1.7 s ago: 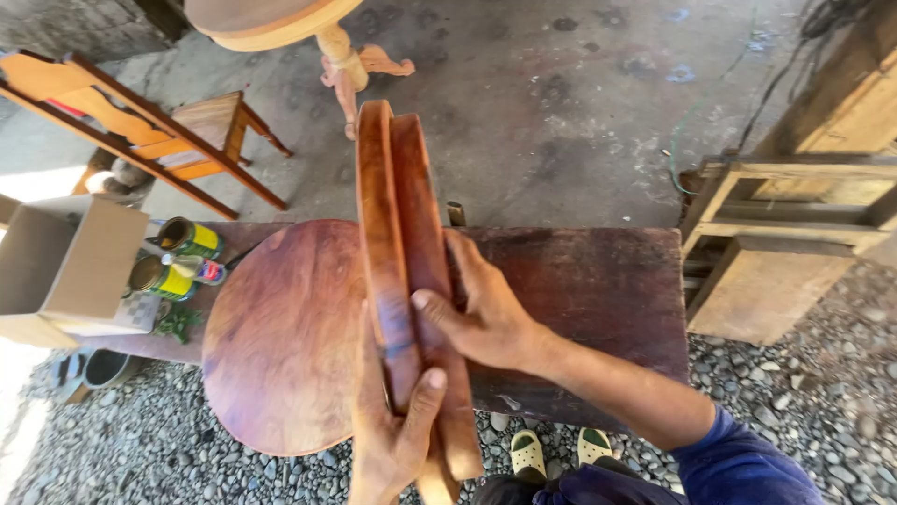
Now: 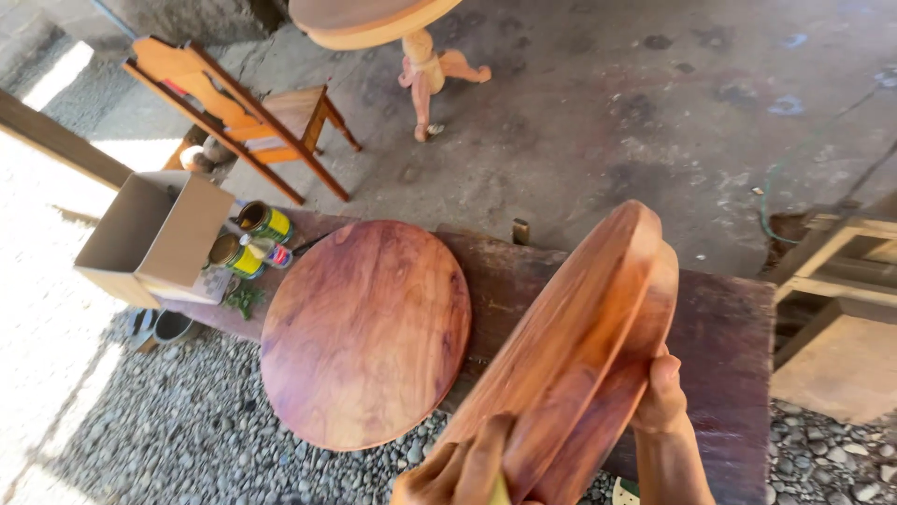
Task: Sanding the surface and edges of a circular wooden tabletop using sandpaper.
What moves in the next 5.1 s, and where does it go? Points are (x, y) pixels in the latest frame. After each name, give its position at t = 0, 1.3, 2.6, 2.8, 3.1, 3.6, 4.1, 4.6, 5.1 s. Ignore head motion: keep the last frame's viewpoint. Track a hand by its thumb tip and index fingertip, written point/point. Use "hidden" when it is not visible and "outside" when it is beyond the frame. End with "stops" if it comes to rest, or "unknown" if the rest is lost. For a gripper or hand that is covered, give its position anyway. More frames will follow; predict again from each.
round wooden tabletop with raised rim: (568, 368) (563, 339) (458, 369) (503, 392) (622, 398) (662, 400) (654, 395) (653, 396) (671, 383)
folded piece of sandpaper: hidden (508, 307) (324, 316) (355, 334) (449, 336) (489, 357) (490, 358) hidden hidden
right hand: (664, 364)/(605, 345) (590, 439)/(597, 473) (605, 458)/(598, 459) (650, 466)/(646, 458) (770, 484)/(766, 477) (804, 503)/outside (786, 504)/outside outside (778, 495)/outside

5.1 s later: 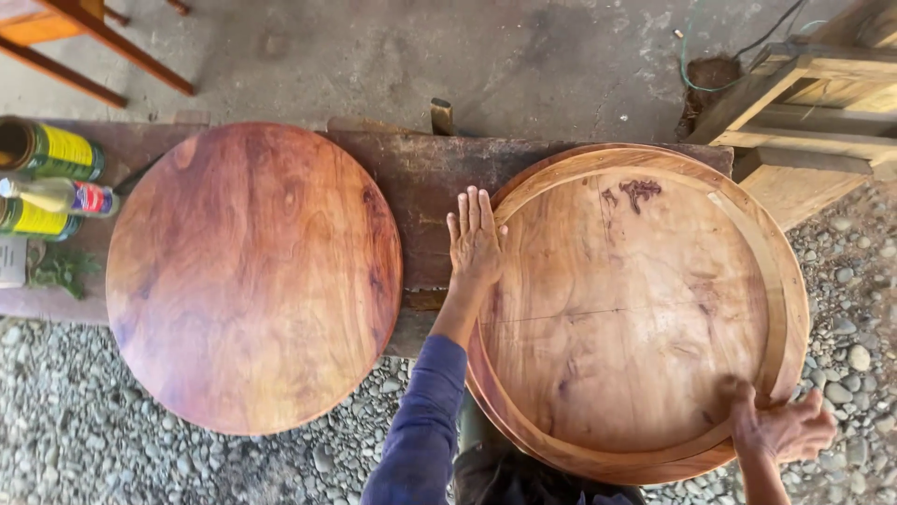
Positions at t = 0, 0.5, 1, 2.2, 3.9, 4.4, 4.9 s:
round wooden tabletop with raised rim: (634, 311) (634, 311) (634, 311) (634, 311) (645, 310) (644, 305) (508, 300)
folded piece of sandpaper: hidden hidden hidden (465, 232) (459, 245) (455, 249) (283, 330)
left hand: (501, 232)/(477, 199) (517, 224)/(507, 190) (513, 198)/(506, 172) (469, 227)/(466, 218) (475, 244)/(473, 243) (472, 243)/(476, 249) (298, 321)/(312, 324)
right hand: (743, 391)/(800, 394) (565, 237)/(606, 218) (561, 210)/(607, 195) (566, 214)/(611, 200) unknown

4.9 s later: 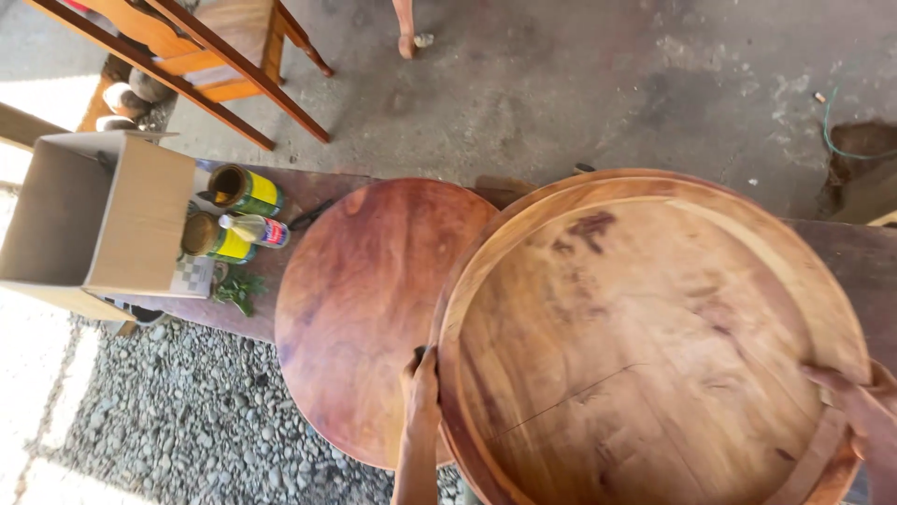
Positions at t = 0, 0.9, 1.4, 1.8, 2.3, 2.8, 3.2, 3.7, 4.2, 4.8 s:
round wooden tabletop with raised rim: (648, 351) (419, 333) (402, 314) (414, 327) (409, 322) (384, 302) stops
folded piece of sandpaper: (419, 355) (279, 357) (280, 280) (316, 243) (321, 222) (270, 302) (284, 287) (264, 312) (267, 319) (278, 324)
left hand: (434, 348)/(444, 352) (288, 347)/(300, 351) (286, 274)/(287, 274) (324, 244)/(306, 215) (326, 226)/(313, 197) (282, 297)/(267, 268) (281, 287)/(286, 284) (268, 308)/(273, 317) (267, 314)/(275, 323) (278, 313)/(287, 321)
right hand: (807, 359)/(838, 342) (535, 298)/(571, 293) (534, 296)/(566, 288) (566, 384)/(561, 369) (525, 375)/(548, 375) (326, 402)/(347, 375) (283, 410)/(314, 370) (289, 405)/(312, 365) stops

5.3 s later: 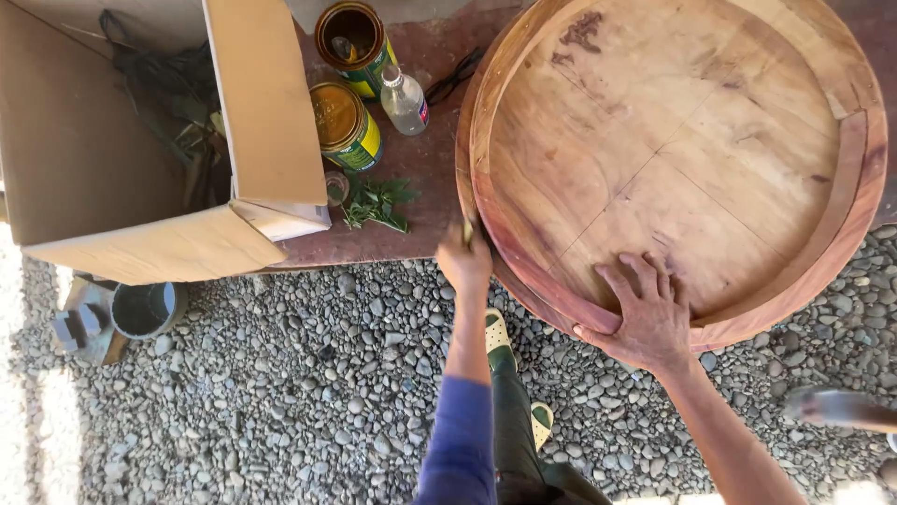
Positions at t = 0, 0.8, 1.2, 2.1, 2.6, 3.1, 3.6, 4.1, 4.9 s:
folded piece of sandpaper: (467, 231) (451, 190) (452, 144) (509, 179) (510, 190) (530, 241) (522, 264) (515, 246) (509, 138)
left hand: (467, 212)/(471, 231) (463, 168)/(460, 180) (462, 139)/(458, 156) (509, 202)/(505, 175) (510, 214)/(513, 195) (526, 250)/(529, 229) (512, 265)/(509, 237) (507, 248)/(503, 222) (509, 156)/(500, 128)
right hand: (579, 332)/(599, 268) (620, 151)/(658, 120) (620, 146)/(658, 114) (615, 201)/(654, 164) (589, 269)/(613, 231) (590, 271)/(615, 240) (591, 271)/(616, 240) (592, 269)/(617, 238) (686, 128)/(726, 99)

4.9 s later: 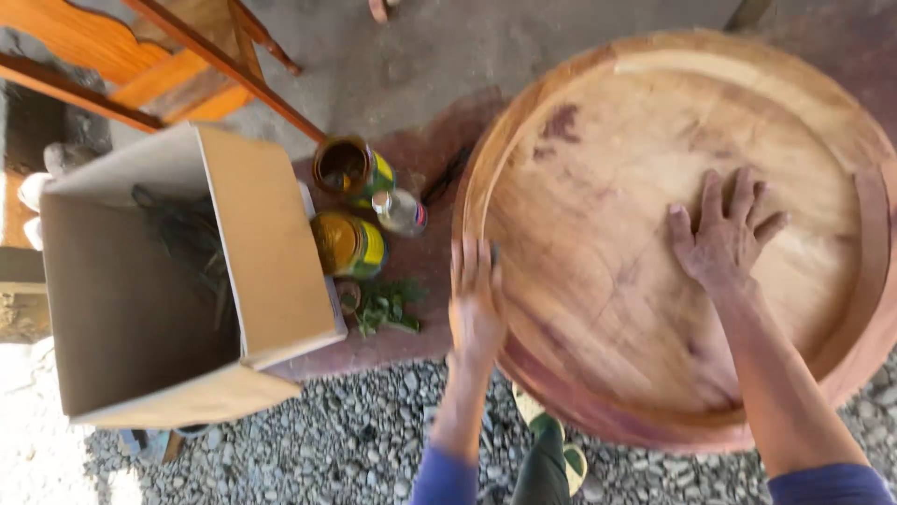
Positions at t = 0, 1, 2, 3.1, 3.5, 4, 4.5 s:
folded piece of sandpaper: (493, 254) (493, 179) (504, 247) (584, 351) (543, 327) (530, 313) (515, 290)
left hand: (496, 272)/(483, 246) (497, 196)/(483, 168) (511, 264)/(490, 243) (597, 366)/(565, 347) (558, 345)/(532, 329) (546, 332)/(519, 318) (523, 302)/(499, 285)
right hand: (673, 212)/(709, 176) (680, 184)/(726, 150) (697, 178)/(749, 147) (652, 189)/(682, 142) stops

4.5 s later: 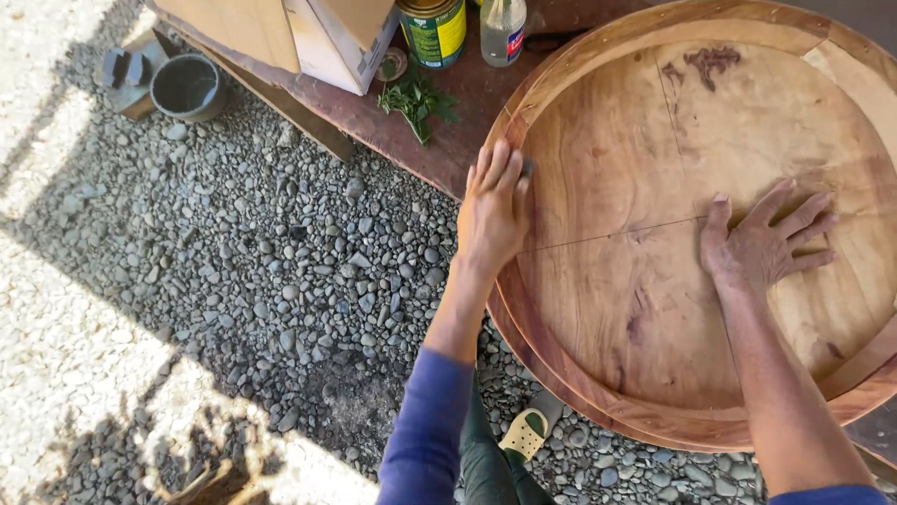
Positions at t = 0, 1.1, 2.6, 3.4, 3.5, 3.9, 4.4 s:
folded piece of sandpaper: (526, 167) (660, 49) (891, 103) (847, 202) (840, 217) (821, 219) (821, 219)
left hand: (523, 180)/(517, 151) (655, 70)/(669, 24) outside (865, 273)/(895, 240) (844, 263)/(866, 199) (866, 259)/(834, 199) outside
right hand: (721, 198)/(792, 183) (720, 209)/(794, 192) (761, 321)/(773, 277) outside outside outside (893, 391)/outside

